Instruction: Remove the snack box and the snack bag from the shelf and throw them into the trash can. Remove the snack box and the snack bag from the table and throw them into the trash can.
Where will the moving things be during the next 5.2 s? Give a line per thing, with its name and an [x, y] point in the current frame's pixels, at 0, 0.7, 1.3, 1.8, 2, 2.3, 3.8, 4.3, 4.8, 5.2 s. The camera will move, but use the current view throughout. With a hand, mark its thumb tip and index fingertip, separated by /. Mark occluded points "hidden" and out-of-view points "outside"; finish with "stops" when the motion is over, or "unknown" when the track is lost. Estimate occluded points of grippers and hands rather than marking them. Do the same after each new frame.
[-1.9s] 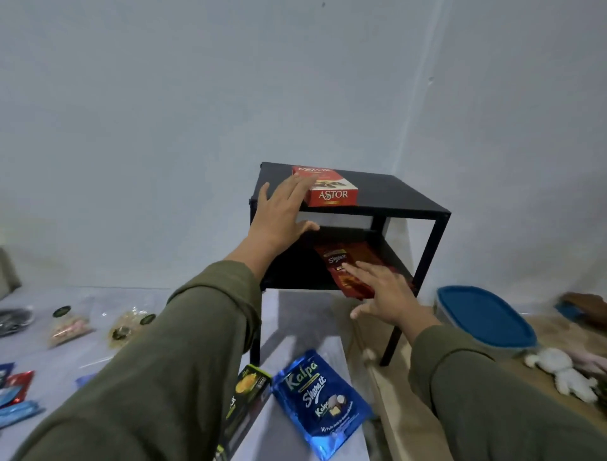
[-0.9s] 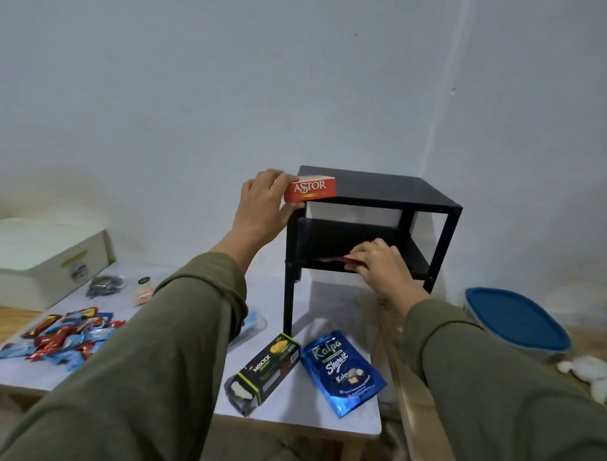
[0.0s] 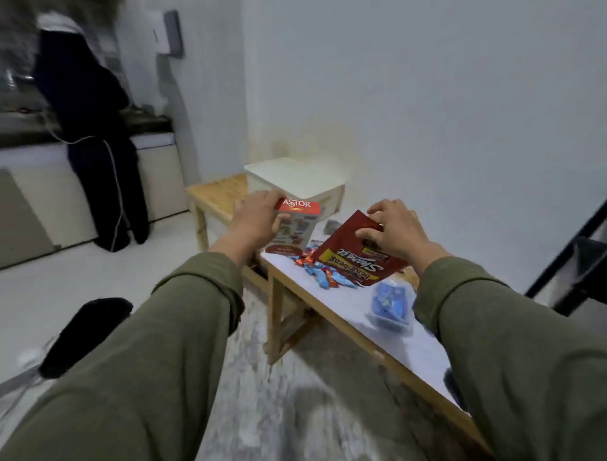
red Astor snack box: [293, 226] [125, 242] [45, 268] [72, 323] [78, 337] [94, 354] stops
dark red Share It snack bag: [358, 252] [184, 230] [99, 253] [97, 304] [95, 316] [105, 339] stops
left hand: [286, 212]/[283, 197] [112, 228]/[99, 221] [30, 254]/[19, 250] [60, 310]/[50, 308] [68, 323]/[56, 322] [66, 308]/[41, 306] [236, 166]/[232, 140] [344, 196]/[351, 169] [444, 286]/[475, 259] [487, 368]/[517, 337]
right hand: [354, 228]/[362, 218] [171, 206]/[173, 200] [77, 229]/[79, 226] [76, 288]/[76, 284] [79, 302]/[77, 300] [81, 293]/[68, 287] [256, 163]/[263, 144] [369, 195]/[386, 176] [477, 306]/[521, 293] [529, 399]/[581, 386]

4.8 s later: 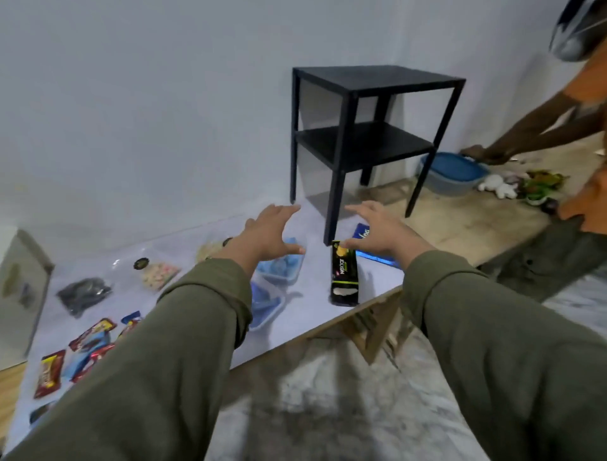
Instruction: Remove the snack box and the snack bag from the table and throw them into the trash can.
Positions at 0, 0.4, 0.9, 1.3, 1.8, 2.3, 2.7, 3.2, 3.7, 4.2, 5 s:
black Nextar snack box: [344, 274] [344, 274] [344, 274] [344, 274] [357, 271] [356, 262] [232, 333] outside hidden hidden outside
blue Kalpa snack bag: [370, 246] [370, 246] [370, 246] [370, 246] [377, 259] [381, 262] [285, 283] outside outside hidden outside
left hand: [303, 249]/[297, 204] [366, 272]/[353, 233] [384, 301]/[357, 267] [370, 309]/[355, 272] [371, 296]/[361, 271] [374, 252]/[357, 230] [242, 322]/[209, 297] outside unknown
right hand: [340, 242]/[346, 205] [395, 265]/[396, 231] [411, 292]/[398, 258] [404, 292]/[398, 259] [410, 276]/[400, 268] [406, 230]/[391, 220] [291, 266]/[273, 256] outside unknown

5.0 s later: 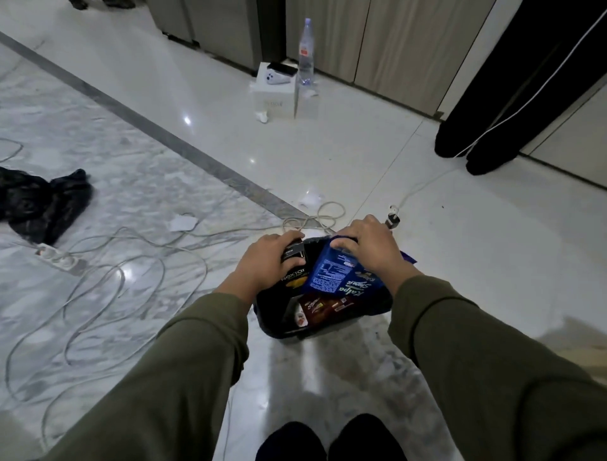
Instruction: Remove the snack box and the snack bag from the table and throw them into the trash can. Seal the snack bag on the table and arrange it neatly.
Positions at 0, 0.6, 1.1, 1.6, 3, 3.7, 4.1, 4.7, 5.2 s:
blue Kalpa snack bag: [346, 271] [316, 307] [316, 307] [316, 307] hidden hidden hidden hidden hidden
left hand: [303, 259]/[300, 235] [319, 234]/[313, 189] outside unknown
right hand: [331, 237]/[332, 235] [354, 225]/[366, 184] outside unknown

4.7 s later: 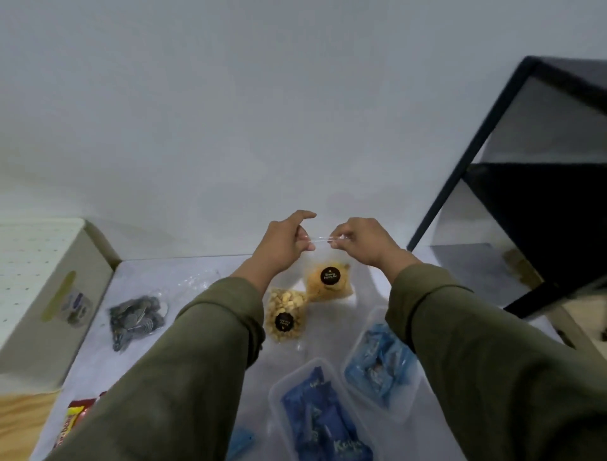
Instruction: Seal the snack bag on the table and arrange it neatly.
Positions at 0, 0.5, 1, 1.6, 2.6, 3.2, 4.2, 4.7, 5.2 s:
clear bag of orange stick snacks: [328, 274] [327, 247] [325, 230] [331, 229] [326, 234] [334, 232] [349, 223] [341, 221] [359, 237]
left hand: [312, 245]/[314, 216] [317, 186]/[331, 168] [317, 182]/[325, 165] [330, 192]/[331, 189] [335, 173]/[340, 178] [345, 174]/[348, 179] [363, 183]/[348, 170] [361, 183]/[355, 165] [349, 200]/[350, 201]
right hand: [330, 242]/[328, 239] [342, 196]/[340, 195] [329, 182]/[327, 188] [344, 183]/[342, 192] [353, 179]/[354, 184] [373, 186]/[369, 193] [375, 191]/[383, 197] [378, 175]/[384, 189] [387, 205]/[380, 204]

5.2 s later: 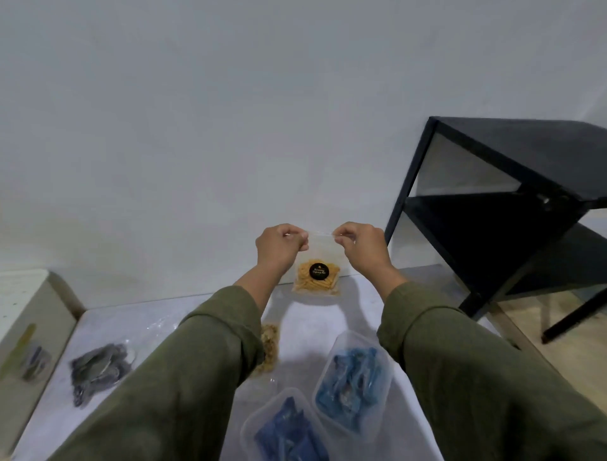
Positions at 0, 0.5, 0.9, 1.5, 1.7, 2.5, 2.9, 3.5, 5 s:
clear bag of orange stick snacks: [318, 267] [330, 271] [329, 265] [318, 277] stops
clear bag of pale yellow snacks: [267, 352] [267, 352] [267, 352] [267, 352] [267, 352] [259, 344] [256, 339] [260, 279] [265, 253]
left hand: [306, 235]/[307, 236] [309, 246]/[312, 245] [311, 237]/[307, 237] [276, 265]/[263, 256] [255, 318]/[243, 296] [253, 373]/[247, 345] [240, 329]/[246, 323] [240, 255]/[242, 255] [254, 211]/[257, 214]
right hand: [339, 237]/[333, 237] [346, 246]/[339, 242] [345, 239]/[345, 236] [299, 283]/[303, 256] [271, 327]/[272, 292] [254, 367]/[255, 332] [254, 326]/[254, 315] [260, 254]/[263, 249] [267, 207]/[265, 212]

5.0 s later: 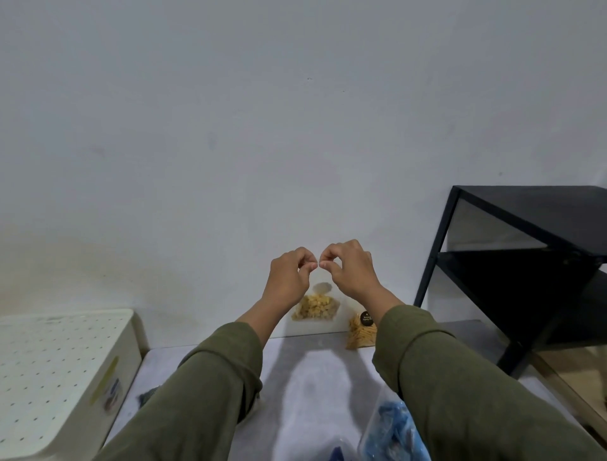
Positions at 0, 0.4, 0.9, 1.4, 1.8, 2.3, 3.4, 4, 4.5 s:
clear bag of pale yellow snacks: [317, 298] [320, 297] [315, 298] [313, 297] [312, 300] [325, 304] [328, 298] [326, 296] [324, 309]
left hand: [311, 262]/[314, 264] [312, 260]/[314, 263] [312, 261]/[313, 262] [312, 257]/[314, 260] [308, 258]/[313, 263] [322, 264]/[328, 268] [337, 270]/[332, 262] [332, 270]/[327, 255] [305, 278]/[314, 277]
right hand: [322, 259]/[320, 263] [323, 257]/[323, 262] [319, 257]/[319, 263] [323, 259]/[321, 263] [333, 266]/[328, 269] [337, 267]/[336, 266] [338, 277]/[345, 279] [343, 262]/[342, 268] [344, 286]/[334, 274]

